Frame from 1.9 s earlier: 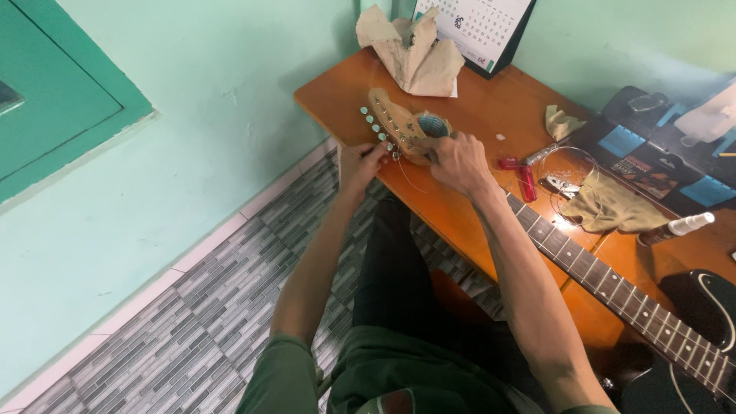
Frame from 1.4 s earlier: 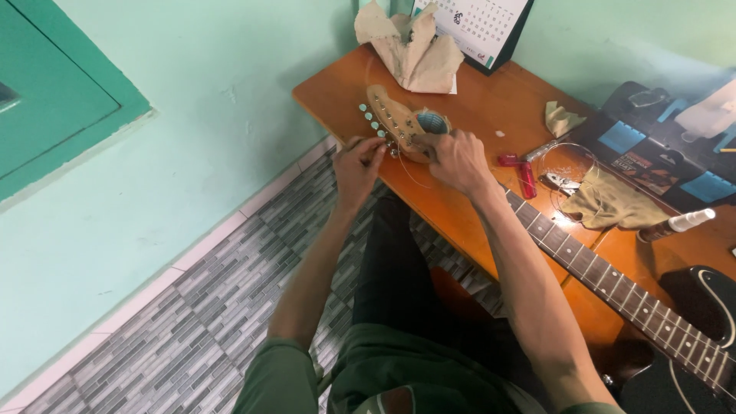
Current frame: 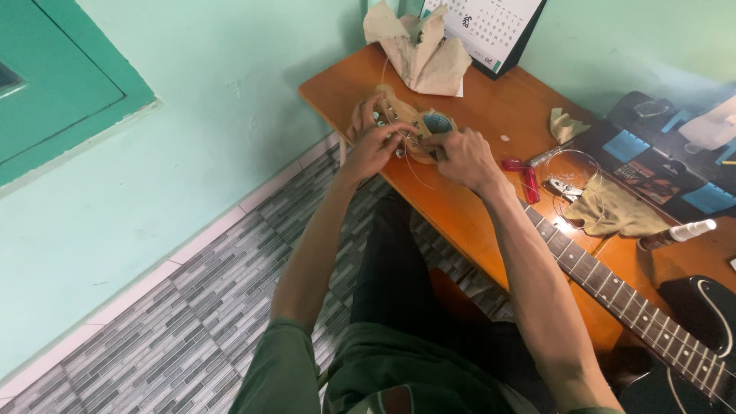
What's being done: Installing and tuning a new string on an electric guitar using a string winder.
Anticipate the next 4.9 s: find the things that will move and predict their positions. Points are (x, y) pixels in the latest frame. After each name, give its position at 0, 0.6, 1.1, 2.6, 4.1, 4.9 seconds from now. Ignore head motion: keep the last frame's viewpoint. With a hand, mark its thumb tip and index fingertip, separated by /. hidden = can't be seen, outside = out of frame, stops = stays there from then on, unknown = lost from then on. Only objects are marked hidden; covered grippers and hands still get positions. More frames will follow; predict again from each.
left hand: (394, 131)/(409, 123) (393, 151)/(385, 143) (394, 145)/(391, 140) (395, 142)/(391, 144) (389, 137)/(383, 155) (411, 139)/(407, 138)

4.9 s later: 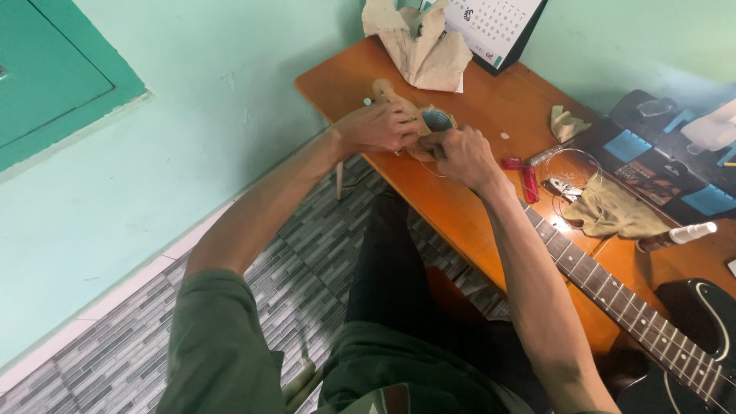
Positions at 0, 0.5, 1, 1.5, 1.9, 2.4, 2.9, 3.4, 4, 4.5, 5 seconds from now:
thin metal guitar string: (412, 145) (412, 144) (408, 143) (409, 129) (410, 135) stops
left hand: (410, 135)/(406, 133) (408, 133)/(416, 124) (415, 128)/(411, 117) (416, 75)/(412, 83) (369, 125)/(368, 142) (392, 136)/(391, 153) (398, 146)/(393, 142) (392, 143)/(390, 136) (391, 148)/(384, 140) (390, 136)/(391, 148) (392, 143)/(390, 134)

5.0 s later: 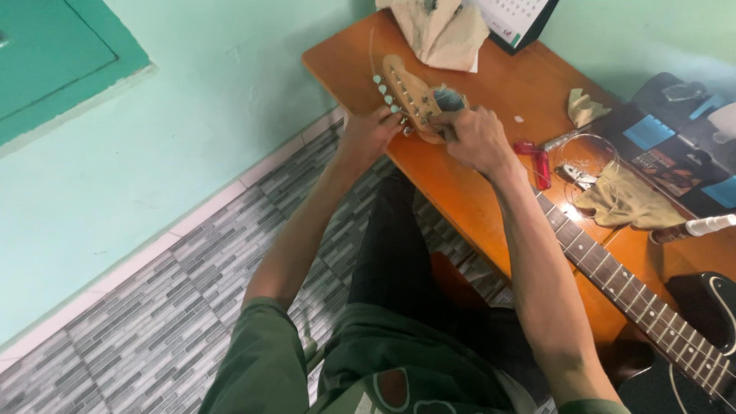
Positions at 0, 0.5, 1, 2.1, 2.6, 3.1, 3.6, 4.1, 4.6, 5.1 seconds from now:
left hand: (401, 125)/(400, 115) (399, 119)/(394, 134) (399, 114)/(399, 128) (396, 127)/(396, 110) (402, 118)/(396, 131) (399, 125)/(399, 118) (401, 123)/(397, 118) (400, 119)/(395, 122) (402, 118)/(395, 127) (396, 130)/(399, 118)
right hand: (444, 127)/(433, 125) (441, 129)/(432, 129) (447, 129)/(435, 128) (431, 141)/(452, 144) (444, 138)/(452, 140) stops

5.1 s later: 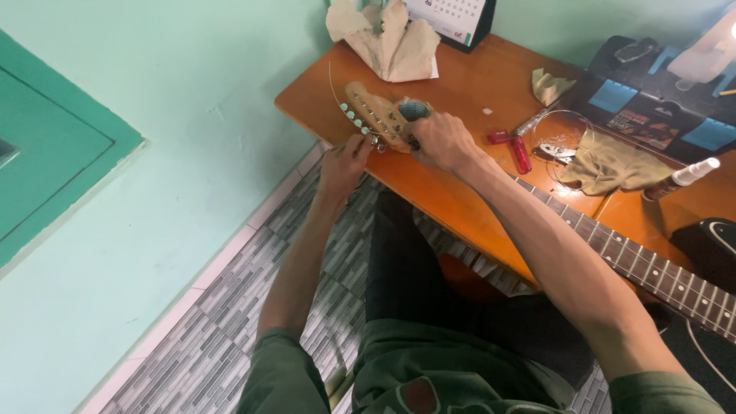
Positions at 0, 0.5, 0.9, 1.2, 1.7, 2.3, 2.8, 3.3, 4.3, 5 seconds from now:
left hand: (372, 147)/(371, 135) (365, 136)/(366, 151) (372, 138)/(371, 145) (372, 147)/(368, 134) (367, 136)/(363, 157) (375, 144)/(373, 149) (376, 143)/(364, 143) (374, 141)/(363, 142) (376, 144)/(364, 132) (372, 144)/(372, 136)

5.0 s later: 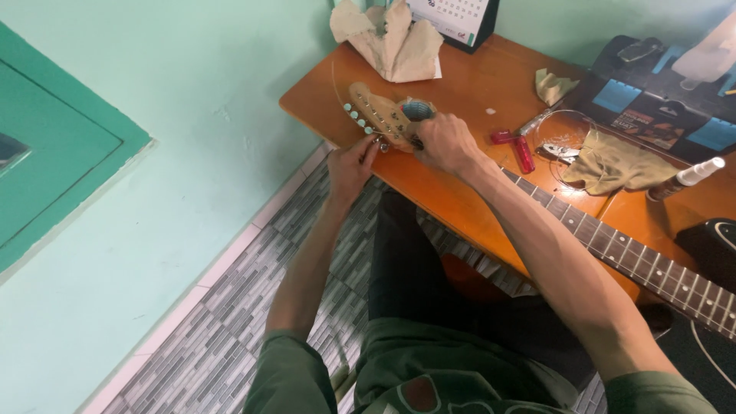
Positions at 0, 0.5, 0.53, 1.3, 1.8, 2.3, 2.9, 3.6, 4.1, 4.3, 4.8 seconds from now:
left hand: (376, 143)/(376, 136) (373, 138)/(370, 135) (374, 140)/(371, 136) (373, 147)/(374, 137) (374, 138)/(376, 152) (379, 143)/(372, 137) (376, 145)/(371, 136) (374, 147)/(367, 133) (376, 137)/(377, 151) (374, 136)/(378, 148) (377, 143)/(374, 137)

